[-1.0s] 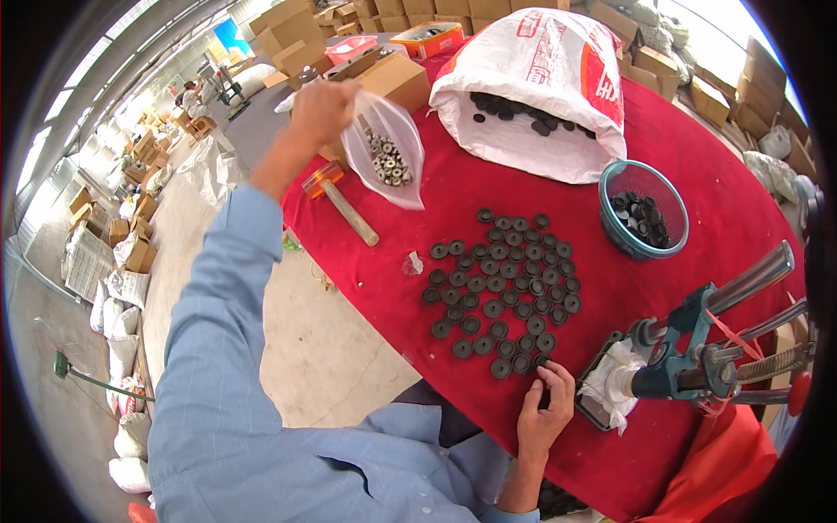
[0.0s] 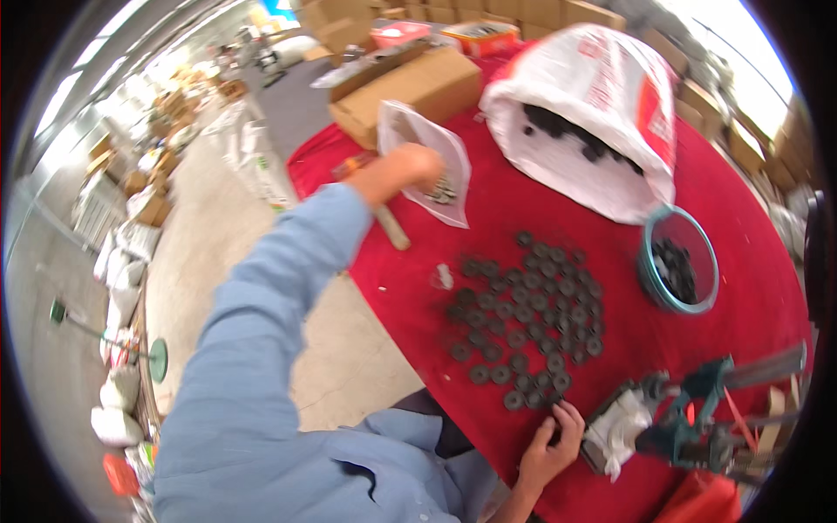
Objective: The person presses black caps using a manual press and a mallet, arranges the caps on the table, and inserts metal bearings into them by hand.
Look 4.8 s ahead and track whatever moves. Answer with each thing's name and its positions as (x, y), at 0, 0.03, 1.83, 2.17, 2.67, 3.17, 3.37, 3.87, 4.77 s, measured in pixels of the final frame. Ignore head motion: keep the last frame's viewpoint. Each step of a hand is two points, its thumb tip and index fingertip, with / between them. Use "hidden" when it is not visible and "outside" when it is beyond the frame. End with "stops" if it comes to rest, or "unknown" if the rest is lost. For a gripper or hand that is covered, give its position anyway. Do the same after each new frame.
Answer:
handful of metal bearings: hidden hidden hidden (411, 233) (421, 249) (433, 344) (440, 354) (444, 376) (445, 397)
left hand: (422, 191)/(417, 182) (425, 193)/(421, 183) (415, 140)/(417, 136) (414, 201)/(420, 203) (419, 222)/(427, 226) (432, 308)/(446, 320) (437, 317)/(453, 331) (449, 341)/(457, 355) (453, 364)/(462, 384)
right hand: (550, 422)/(556, 410) (553, 424)/(558, 412) (549, 418)/(553, 407) (551, 416)/(556, 405) (507, 398)/(509, 384) (436, 367)/(455, 357) (442, 376)/(463, 367) (514, 410)/(531, 401) (510, 419)/(516, 398)

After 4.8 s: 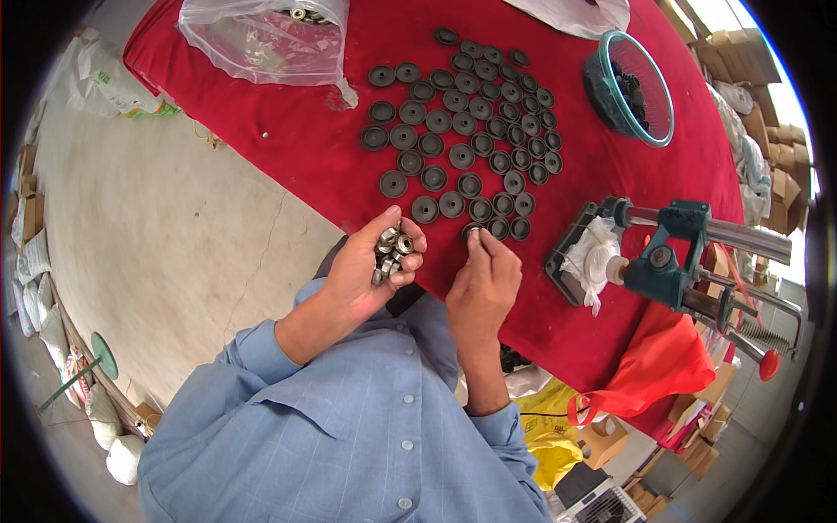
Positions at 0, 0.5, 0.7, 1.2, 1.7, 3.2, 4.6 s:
handful of metal bearings: (391, 254) (400, 269) (399, 264) (373, 251) (373, 248) (356, 232) (331, 222)
small metal bearing: hidden (404, 253) (450, 240) (452, 204) stops
left hand: (388, 207)/(407, 231) (401, 217)/(419, 249) (398, 213)/(419, 249) (369, 202)/(394, 236) (369, 200)/(394, 232) (344, 193)/(378, 198) (320, 186)/(358, 181)
right hand: (471, 261)/(475, 235) (409, 267)/(415, 242) (439, 252)/(450, 240) (455, 222)/(457, 210) (458, 234)/(454, 211) (427, 233)/(426, 222) (398, 208)/(397, 188)

